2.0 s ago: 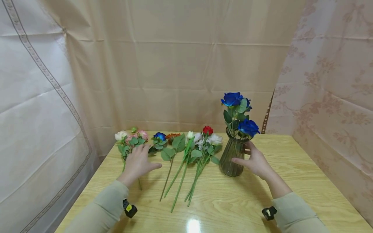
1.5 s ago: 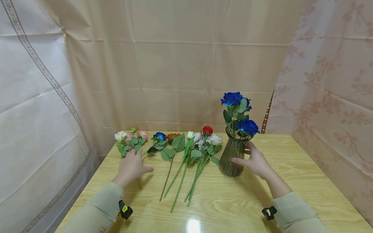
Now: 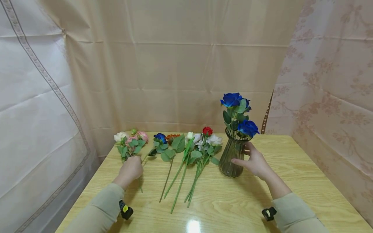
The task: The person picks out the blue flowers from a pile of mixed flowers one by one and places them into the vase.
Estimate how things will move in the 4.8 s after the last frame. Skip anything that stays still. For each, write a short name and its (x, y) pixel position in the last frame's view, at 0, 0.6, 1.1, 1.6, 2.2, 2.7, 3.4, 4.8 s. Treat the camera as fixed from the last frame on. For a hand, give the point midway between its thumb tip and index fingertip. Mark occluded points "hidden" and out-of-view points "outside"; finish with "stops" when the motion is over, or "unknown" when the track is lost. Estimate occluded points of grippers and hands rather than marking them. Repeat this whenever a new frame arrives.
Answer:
blue rose: (157, 144) (159, 137) (163, 128) (168, 121) (169, 121) (175, 123) (179, 125) (197, 129)
left hand: (140, 167) (146, 161) (154, 156) (164, 153) (170, 155) (173, 156) (175, 157) (192, 165)

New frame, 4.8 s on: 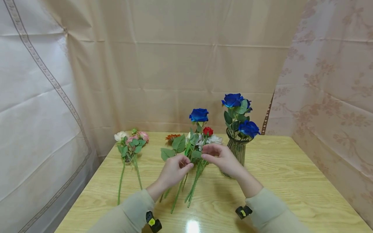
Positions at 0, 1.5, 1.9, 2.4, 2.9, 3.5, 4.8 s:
blue rose: (198, 129) (202, 131) (209, 127) (226, 116) (242, 103) (267, 83) (257, 75)
left hand: (192, 165) (199, 168) (197, 162) (197, 156) (202, 149) (207, 141) (212, 128)
right hand: (203, 152) (199, 153) (206, 148) (219, 138) (235, 125) (255, 104) (251, 96)

